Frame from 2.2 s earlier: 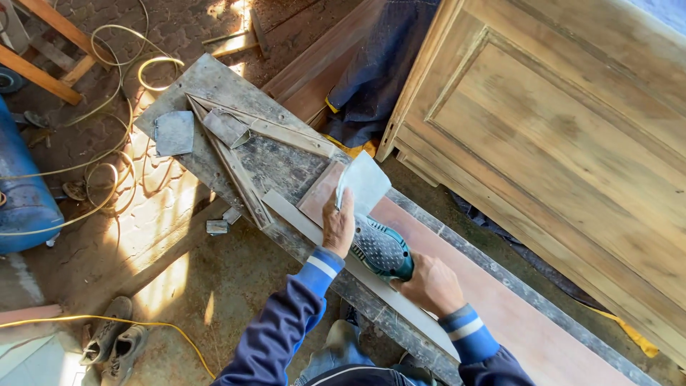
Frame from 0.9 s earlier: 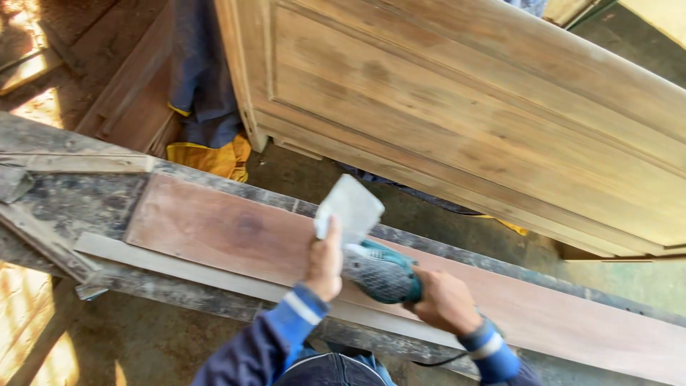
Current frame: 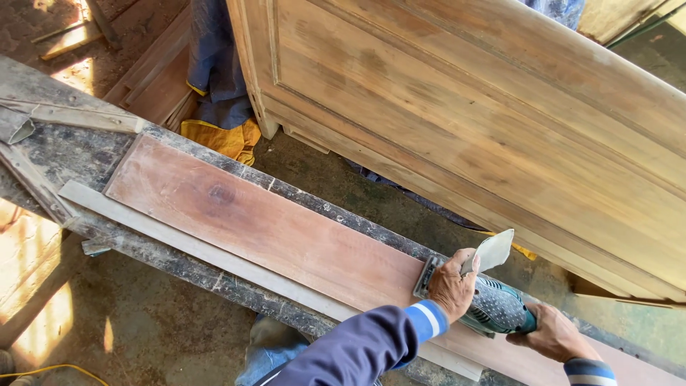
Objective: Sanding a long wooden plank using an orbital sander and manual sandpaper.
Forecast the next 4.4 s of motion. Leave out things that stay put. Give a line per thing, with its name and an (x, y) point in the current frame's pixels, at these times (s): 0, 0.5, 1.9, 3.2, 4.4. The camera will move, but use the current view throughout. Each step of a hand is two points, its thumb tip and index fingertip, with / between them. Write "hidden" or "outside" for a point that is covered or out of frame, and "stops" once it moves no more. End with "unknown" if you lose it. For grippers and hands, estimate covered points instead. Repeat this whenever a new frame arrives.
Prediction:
teal orbital sander: (489, 305) (454, 288) (320, 246) (144, 181) (348, 242)
folded white sandpaper sheet: (492, 252) (456, 235) (299, 175) (116, 112) (344, 179)
left hand: (476, 258)/(476, 251) (441, 245)/(440, 236) (281, 183)/(293, 181) (114, 133)/(112, 122) (327, 197)/(327, 188)
right hand: (507, 338)/(513, 323) (474, 321)/(481, 305) (343, 277)/(354, 259) (148, 214)/(167, 195) (361, 272)/(375, 262)

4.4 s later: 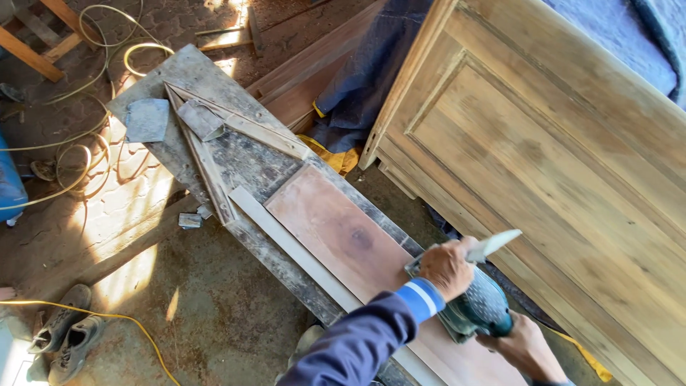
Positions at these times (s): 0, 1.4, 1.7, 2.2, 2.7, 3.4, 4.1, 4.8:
teal orbital sander: (474, 303) (428, 309) (376, 270) (308, 202) (344, 244) (472, 374) (364, 286) (284, 197)
folded white sandpaper sheet: (492, 244) (444, 276) (393, 234) (318, 164) (348, 209) (486, 355) (371, 256) (286, 164)
left hand: (467, 256)/(468, 247) (422, 277)/(430, 259) (374, 233)/(380, 220) (299, 167)/(304, 155) (336, 209)/(338, 199) (465, 353)/(479, 327) (359, 254)/(361, 242) (273, 161)/(275, 154)
right hand: (477, 336)/(489, 329) (429, 339)/(440, 306) (383, 303)/(399, 290) (319, 233)/(329, 211) (347, 274)/(362, 258) outside (370, 320)/(384, 300) (295, 228)/(309, 211)

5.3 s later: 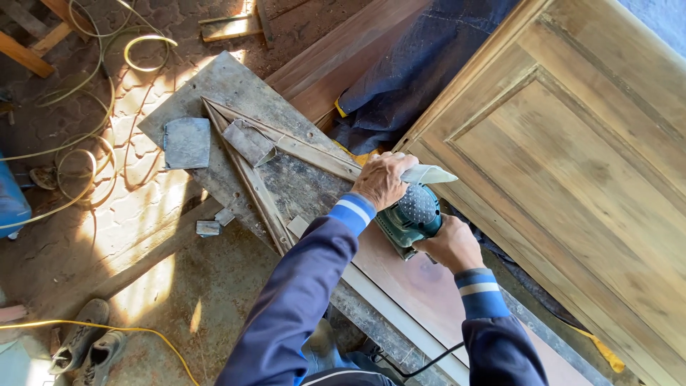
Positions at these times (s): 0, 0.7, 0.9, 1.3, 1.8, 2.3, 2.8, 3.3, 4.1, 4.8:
teal orbital sander: (411, 213) (424, 230) (464, 256) (561, 349) outside (532, 339) (437, 273) (442, 295) (483, 367) (359, 244)
folded white sandpaper sheet: (428, 175) (440, 195) (483, 221) (597, 324) (629, 381) (557, 307) (454, 235) (457, 256) (497, 339) (361, 200)
left hand: (406, 178)/(411, 164) (418, 197)/(425, 185) (461, 221)/(470, 206) (574, 322)/(579, 307) (608, 375)/(616, 361) (536, 306)/(535, 297) (437, 232)/(437, 227) (437, 255)/(440, 248) (480, 336)/(479, 325) (345, 203)/(346, 196)
right hand: (416, 245)/(427, 232) (431, 263)/(441, 246) (462, 285)/(475, 269) (552, 375)/(564, 366) outside (530, 372)/(539, 354) (442, 306)/(453, 290) (443, 327)/(455, 313) outside/(490, 374) (372, 276)/(384, 258)

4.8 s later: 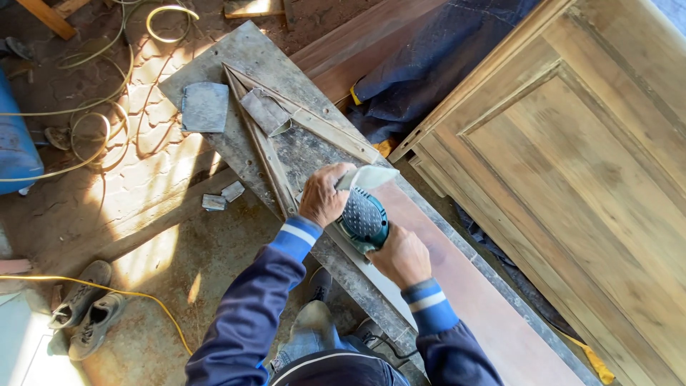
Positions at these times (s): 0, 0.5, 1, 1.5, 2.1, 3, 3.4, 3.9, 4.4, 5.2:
teal orbital sander: (361, 220) (411, 276) (519, 380) (518, 354) (445, 227) (422, 231) (503, 331) outside outside outside
folded white sandpaper sheet: (368, 177) (420, 236) (553, 378) (565, 348) (461, 202) (427, 207) (515, 312) outside outside outside
left hand: (352, 178)/(353, 172) (402, 239)/(405, 226) (536, 369)/(547, 358) (550, 341)/(553, 330) (443, 201)/(455, 187) (428, 203)/(433, 194) (518, 307)/(518, 296) outside outside outside
right hand: (371, 252)/(384, 237) (413, 310)/(426, 293) unknown

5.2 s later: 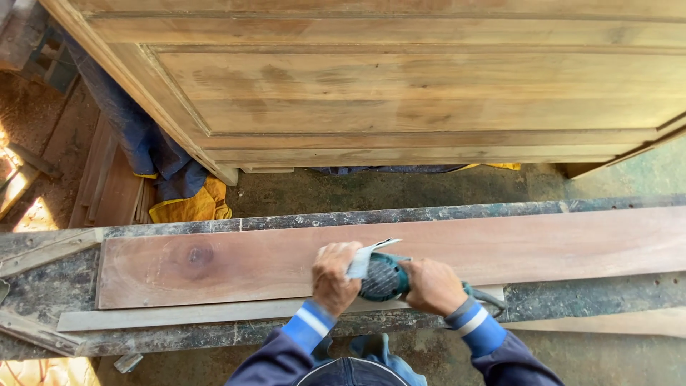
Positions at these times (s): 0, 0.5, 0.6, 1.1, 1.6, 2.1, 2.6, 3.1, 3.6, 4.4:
teal orbital sander: (381, 278) (442, 234) (441, 235) (348, 252) (245, 262) (138, 265) (146, 264) (293, 263) (425, 266) (241, 311)
folded white sandpaper sheet: (368, 256) (437, 212) (431, 215) (328, 219) (225, 226) (121, 226) (125, 223) (272, 225) (400, 245) (218, 276)
left hand: (362, 252)/(360, 245) (419, 221)/(419, 206) (416, 225)/(414, 207) (323, 235)/(314, 223) (215, 242)/(208, 233) (108, 240)/(102, 235) (113, 234)/(105, 228) (260, 240)/(254, 232) (389, 253)/(383, 244) (205, 285)/(202, 278)
right hand: (408, 292)/(399, 264) (465, 253)/(467, 231) (460, 254)/(460, 232) (370, 269)/(370, 243) (269, 282)/(270, 255) (159, 283)/(168, 261) (169, 283)/(178, 260) (315, 285)/(322, 262) (465, 296)/(461, 270) (267, 329)/(271, 302)

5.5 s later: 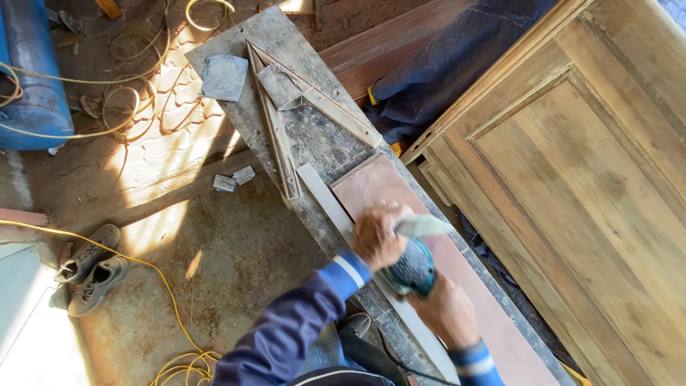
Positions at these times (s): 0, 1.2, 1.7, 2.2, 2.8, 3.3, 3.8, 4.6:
teal orbital sander: (407, 265) (450, 318) (355, 194) (412, 251) (397, 181) (415, 208) (520, 341) (508, 317)
folded white sandpaper sheet: (421, 225) (464, 294) (361, 164) (428, 220) (411, 151) (431, 177) (553, 315) (533, 290)
left hand: (398, 227)/(404, 219) (451, 295)/(454, 279) (357, 161)/(358, 154) (413, 216)/(416, 205) (391, 152)/(397, 143) (409, 174)/(416, 163) (533, 310)/(537, 299) (516, 287)/(521, 273)

